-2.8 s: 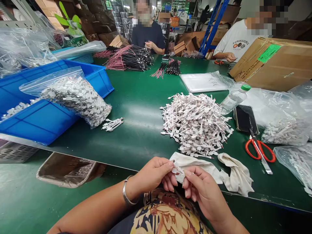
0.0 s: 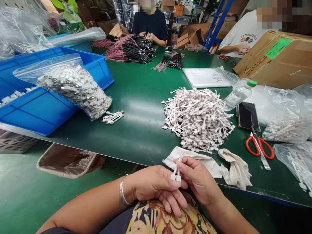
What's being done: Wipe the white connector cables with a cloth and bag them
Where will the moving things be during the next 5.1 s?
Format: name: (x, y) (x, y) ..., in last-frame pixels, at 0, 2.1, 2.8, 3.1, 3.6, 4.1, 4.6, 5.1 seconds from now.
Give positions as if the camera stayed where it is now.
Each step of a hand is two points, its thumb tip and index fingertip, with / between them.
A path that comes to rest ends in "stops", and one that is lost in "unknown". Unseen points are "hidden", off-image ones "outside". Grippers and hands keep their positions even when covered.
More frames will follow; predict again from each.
white connector cable: hidden hidden hidden (168, 130) (183, 160) (181, 162) (126, 127) (113, 124)
left hand: (181, 183)/(190, 192) (132, 124)/(133, 118) (172, 131)/(171, 132) (164, 133)/(163, 136) (175, 163)/(176, 156) (175, 160)/(175, 168) (121, 132)/(124, 134) (164, 134)/(163, 134)
right hand: (178, 163)/(181, 169) (188, 174)/(185, 168) (191, 179)/(188, 174) (191, 167)/(186, 165) (187, 158)/(184, 155) (191, 157)/(185, 159) (193, 159)/(188, 154) (190, 168)/(184, 165)

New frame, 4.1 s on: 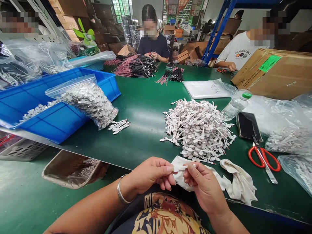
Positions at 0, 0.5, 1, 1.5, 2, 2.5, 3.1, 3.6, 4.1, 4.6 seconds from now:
white connector cable: (179, 170) (130, 136) (120, 133) stops
pair of white connector cables: hidden hidden hidden (162, 142) (168, 146) (169, 153) (169, 157) (171, 157) (172, 163) (168, 175)
left hand: (174, 167)/(175, 176) (126, 141)/(128, 142) (165, 143)/(164, 142) (155, 145)/(156, 148) (168, 153)/(168, 150) (173, 164)/(173, 148) (174, 171)/(177, 153) (177, 169)/(176, 169) (177, 176)/(173, 183) (167, 168)/(174, 165)
right hand: (189, 165)/(184, 168) (192, 168)/(188, 162) (189, 176)/(185, 174) (171, 144)/(166, 147) (172, 146)/(172, 148) (171, 154)/(173, 157) (170, 159)/(174, 158) (173, 158)/(173, 149) (176, 156)/(174, 147) (183, 200)/(173, 190)

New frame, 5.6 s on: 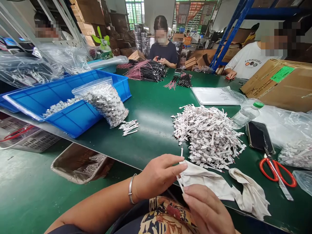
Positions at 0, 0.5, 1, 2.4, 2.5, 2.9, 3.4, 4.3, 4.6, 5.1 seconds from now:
pair of white connector cables: (180, 183) (130, 134) stops
pair of white connector cables: hidden hidden (185, 153) (190, 172) (190, 172) (189, 174) (189, 178) (186, 195) (185, 195) (183, 194)
left hand: (177, 176)/(188, 169) (130, 138)/(130, 137) (180, 159)/(178, 158) (193, 185)/(190, 167) (192, 186)/(190, 179) (191, 188)/(189, 192) (191, 191)/(192, 198) (179, 178)/(192, 173) (178, 177)/(192, 172) (180, 175)/(189, 172)
right hand: (193, 206)/(185, 199) (187, 194)/(185, 187) (189, 202)/(185, 198) (192, 165)/(189, 169) (192, 165)/(188, 166) (190, 167)/(187, 167) (189, 167)/(191, 176) (194, 217)/(183, 204) (191, 215)/(182, 202) (191, 211)/(180, 200)

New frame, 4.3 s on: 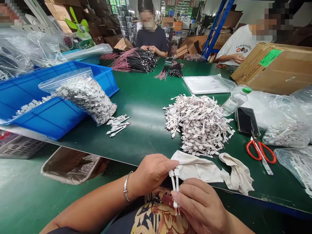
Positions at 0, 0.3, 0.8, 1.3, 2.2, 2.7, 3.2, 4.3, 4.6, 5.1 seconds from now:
pair of white connector cables: (175, 187) (173, 188) (171, 187) (169, 188) (167, 183) (169, 183) (121, 135) (121, 131) stops
left hand: (170, 170)/(181, 164) (169, 170)/(182, 163) (170, 168)/(180, 163) (177, 172)/(176, 169) (168, 157)/(174, 166) (172, 185)/(180, 167) (123, 139)/(124, 137) (170, 124)/(173, 123) (171, 127)/(170, 130) (174, 130)/(171, 134)
right hand: (184, 206)/(173, 196) (182, 204)/(172, 194) (182, 201)/(170, 192) (182, 198)/(170, 190) (184, 195)/(172, 188) (183, 191)/(177, 188) (174, 183)/(170, 178) (178, 187)/(175, 188) (181, 183)/(177, 183) (186, 150)/(183, 148)

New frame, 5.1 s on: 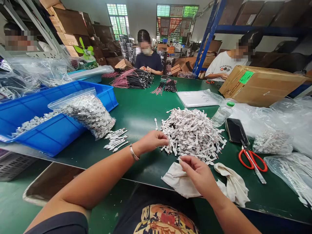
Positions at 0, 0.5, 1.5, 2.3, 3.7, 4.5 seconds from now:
pair of white connector cables: (169, 141) (176, 154) (171, 176) (171, 179) (170, 184) (169, 201)
left hand: (169, 142)/(168, 146) (178, 153)/(179, 162) (174, 184)/(177, 186) (176, 195)/(177, 194) (176, 206)/(180, 203) (165, 189)/(176, 183)
right hand: (181, 161)/(179, 159) (179, 147)/(179, 151) (179, 169)/(181, 172) (175, 173)/(178, 174) (170, 173)/(168, 164) (177, 198)/(166, 203)

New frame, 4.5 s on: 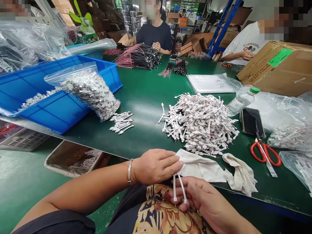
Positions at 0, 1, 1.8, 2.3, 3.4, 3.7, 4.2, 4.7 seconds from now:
pair of white connector cables: (179, 188) (176, 178) (165, 179) (125, 130) (126, 128) stops
white connector cable: (162, 112) (162, 112) (162, 112) (162, 112) (149, 110) (179, 156) (189, 165) (183, 157)
crumpled white cloth: (241, 174) (241, 174) (241, 174) (241, 174) (241, 174) (241, 174) (241, 174) (243, 162)
left hand: (172, 174)/(183, 169) (177, 168)/(176, 155) (157, 189)/(159, 183) (121, 137)/(123, 133) (150, 114)/(150, 116) (177, 161)/(176, 161) (190, 170)/(185, 168) (186, 162)/(187, 164)
right hand: (185, 184)/(172, 187) (174, 174)/(168, 183) (156, 185)/(164, 199) (162, 168)/(159, 157) (176, 177)/(170, 172) (183, 156)/(178, 152) (200, 163)/(196, 162) (229, 166)/(227, 161)

